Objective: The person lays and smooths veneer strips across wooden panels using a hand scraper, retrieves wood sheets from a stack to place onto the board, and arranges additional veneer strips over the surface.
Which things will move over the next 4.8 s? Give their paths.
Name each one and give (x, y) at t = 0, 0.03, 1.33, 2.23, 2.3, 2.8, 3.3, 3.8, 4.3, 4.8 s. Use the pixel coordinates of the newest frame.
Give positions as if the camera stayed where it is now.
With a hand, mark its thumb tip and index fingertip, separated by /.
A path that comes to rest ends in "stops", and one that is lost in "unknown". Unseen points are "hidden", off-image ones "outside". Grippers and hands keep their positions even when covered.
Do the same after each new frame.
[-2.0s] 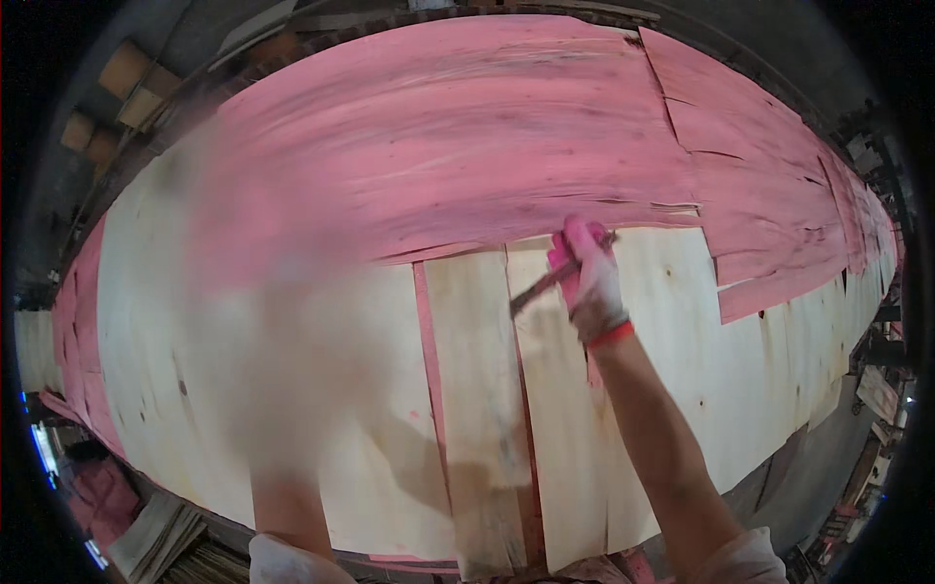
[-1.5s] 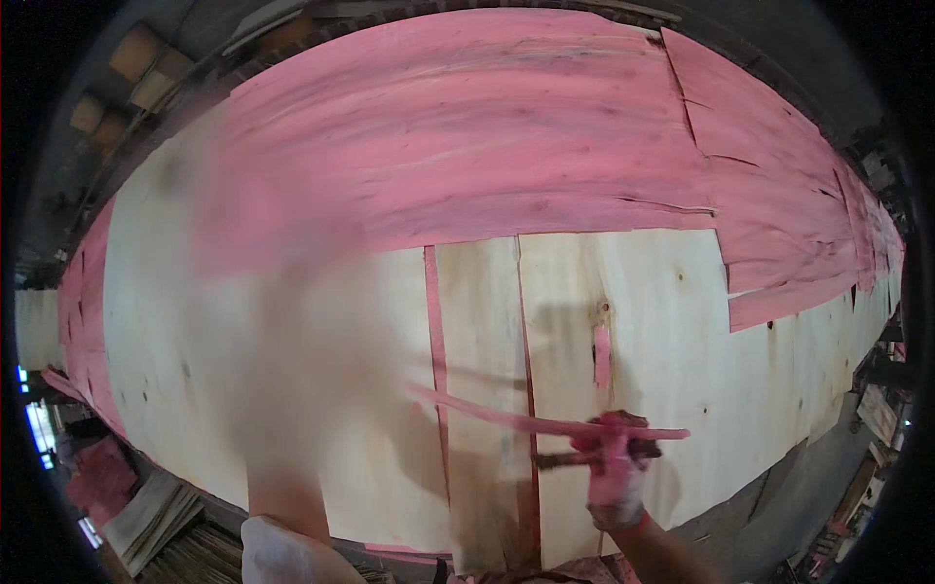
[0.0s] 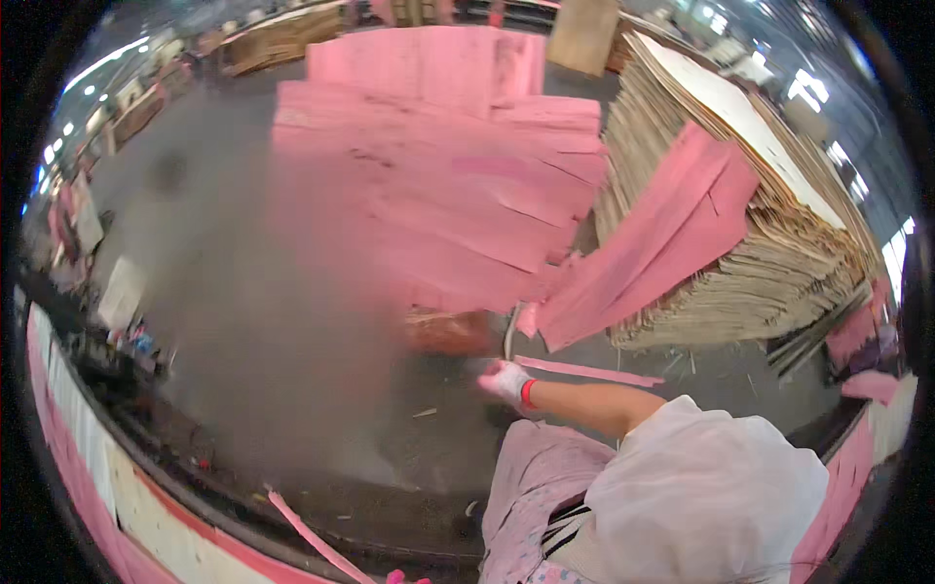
long thin pink veneer strip: (321, 543) (326, 528) hidden hidden hidden outside outside outside outside outside
long pink veneer sheet: (402, 263) (402, 263) (314, 196) outside hidden outside outside outside outside outside
left hand: (398, 583)/(397, 574) (400, 574)/(399, 565) (426, 210)/(413, 204) unknown
right hand: (479, 382)/(486, 374) (501, 368)/(509, 362) (452, 244)/(450, 226) outside outside outside outside outside outside outside

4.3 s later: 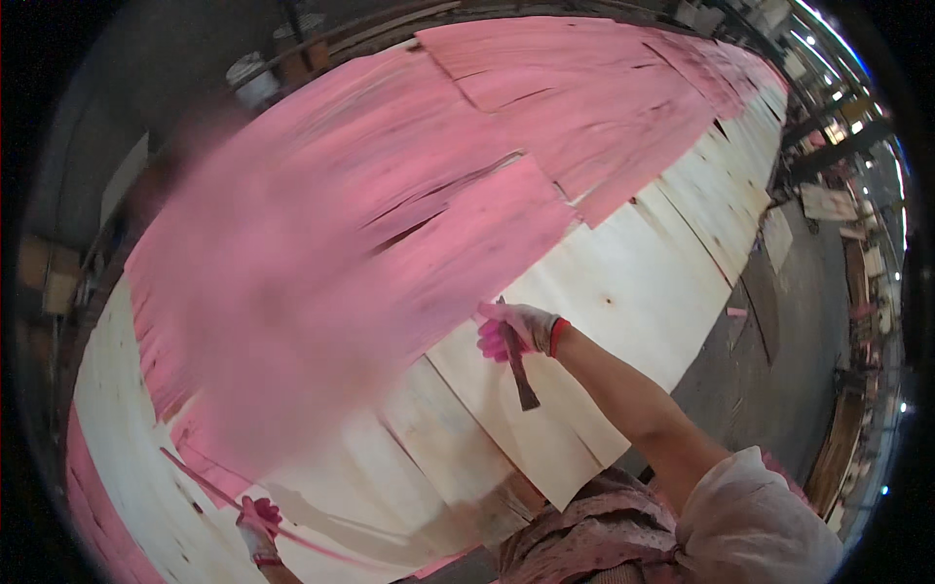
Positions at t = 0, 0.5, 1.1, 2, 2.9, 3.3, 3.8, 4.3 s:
metal hand scraper: (517, 368) (559, 446) (682, 452) (700, 443) (732, 313) (674, 137) (482, 56) (438, 68)
long thin pink veneer strip: (256, 518) (495, 441) (642, 476) (676, 466) (684, 428) (617, 422) hidden hidden
short pink veneer strip piece: hidden hidden hidden hidden hidden (726, 94) (437, 18) (384, 53)
left hand: (244, 493)/(262, 499) (499, 460)/(503, 483) (623, 507)/(614, 494) (661, 492)/(656, 490) (658, 379)/(662, 368) (622, 299)/(601, 292) (486, 355)/(470, 348) (510, 367)/(501, 372)
right hand: (482, 310)/(483, 333) (524, 415)/(509, 405) (670, 465)/(670, 455) (690, 454)/(690, 448) (724, 346)/(714, 343) (673, 151)/(663, 137) (446, 56)/(440, 31) (392, 72)/(389, 55)

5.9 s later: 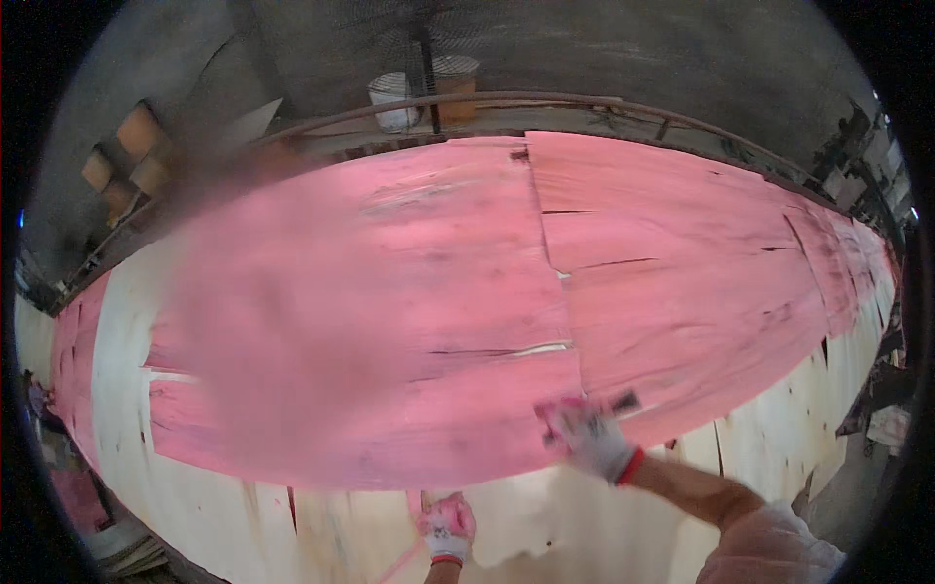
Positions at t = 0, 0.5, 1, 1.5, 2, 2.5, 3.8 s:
metal hand scraper: (611, 407) (630, 524) outside outside outside outside hidden
long thin pink veneer strip: (402, 562) outside outside outside hidden hidden hidden
long pink veneer sheet: (365, 423) (365, 423) (365, 423) (365, 423) (365, 423) (365, 423) (326, 428)
left hand: (450, 509)/(452, 506) (437, 474)/(444, 474) outside outside outside outside (283, 381)/(281, 355)
right hand: (569, 435)/(547, 408) outside outside outside outside outside (354, 477)/(356, 476)

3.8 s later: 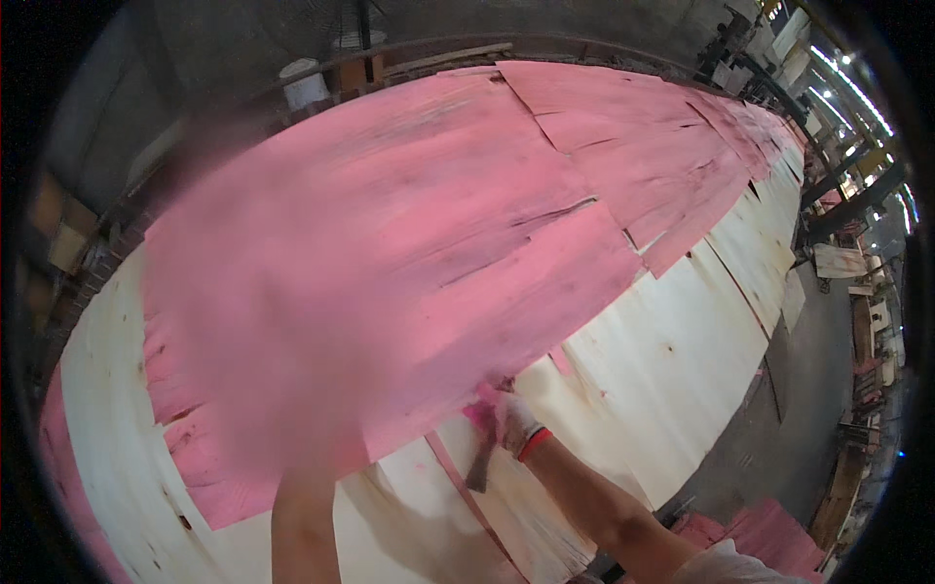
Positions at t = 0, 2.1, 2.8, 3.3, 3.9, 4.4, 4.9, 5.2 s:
long pink veneer sheet: (416, 358) (472, 346) (359, 343) (359, 343) hidden hidden hidden hidden
left hand: (347, 332)/(335, 304) (242, 450)/(250, 450) outside unknown
right hand: (481, 382)/(476, 385) (476, 523)/(471, 533) outside outside unknown

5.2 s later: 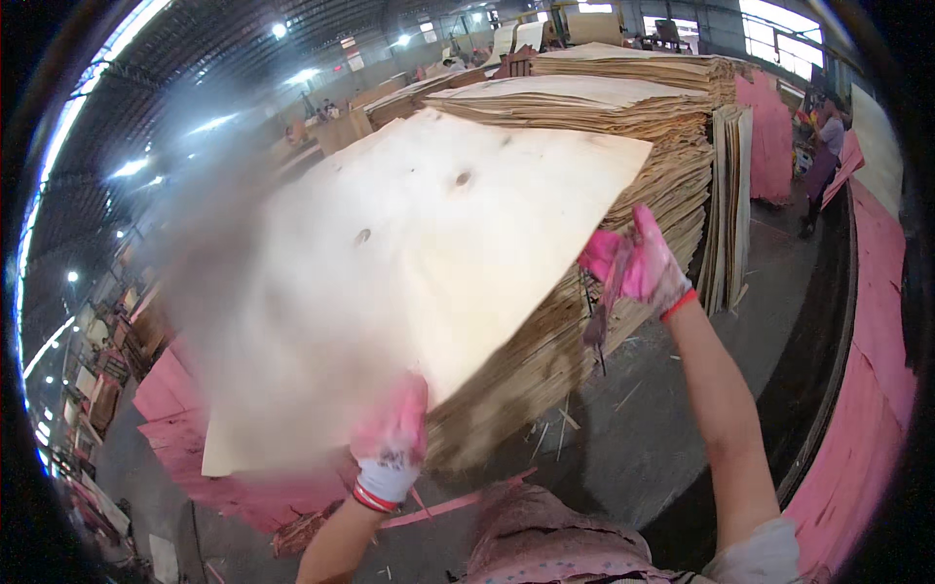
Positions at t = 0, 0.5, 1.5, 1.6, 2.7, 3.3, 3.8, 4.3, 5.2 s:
metal hand scraper: (608, 296) (586, 145) (817, 547) (812, 551) hidden (802, 422) (751, 544) (754, 537) hidden
pale wood sheet with knots: (387, 270) (430, 256) (897, 384) (895, 397) (833, 471) (835, 485) (799, 578) outside hidden
left hand: (411, 406)/(414, 381) (418, 440)/(426, 432) (807, 371)/(814, 378) (808, 378)/(815, 386) (817, 254)/(815, 252) (816, 359)/(814, 368) (829, 437)/(826, 439) (852, 415)/(853, 411) (813, 429)/(810, 435)
right hand: (629, 212)/(589, 233) (572, 183)/(550, 183) (820, 522)/(827, 524) (813, 531)/(819, 534) (735, 476)/(734, 478) (812, 448)/(805, 457) outside (748, 570)/(747, 566) unknown

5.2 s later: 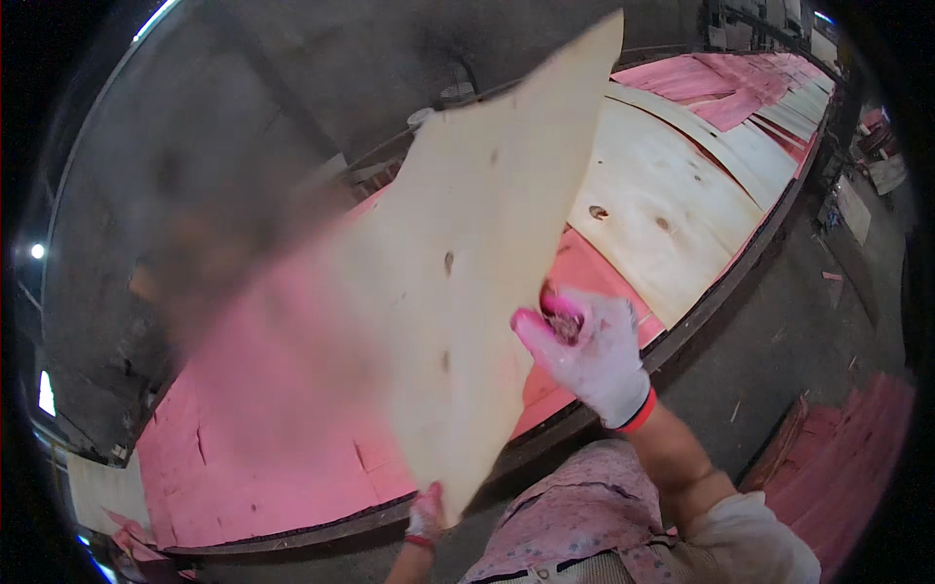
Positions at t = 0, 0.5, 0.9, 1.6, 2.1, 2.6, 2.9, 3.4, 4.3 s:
metal hand scraper: (562, 324) (417, 417) (542, 450) (613, 476) (603, 412) (609, 412) (639, 414) hidden hidden
pale wood sheet with knots: (446, 285) (366, 264) (492, 310) (480, 330) (452, 311) (462, 312) (487, 315) (455, 305) hidden
left hand: (437, 482)/(438, 476) (333, 463)/(355, 432) (346, 492)/(368, 475) (364, 499)/(365, 487) (383, 474)/(398, 470) (404, 477)/(420, 483) (409, 524)/(407, 523) (404, 555)/(408, 559) outside
right hand: (529, 317)/(548, 321) (364, 508)/(358, 492) (495, 473)/(489, 457) (625, 427)/(621, 424) (605, 361)/(601, 361) (604, 364)/(611, 371) (612, 362)/(616, 366) (590, 353)/(611, 353) (362, 527)/(357, 529)

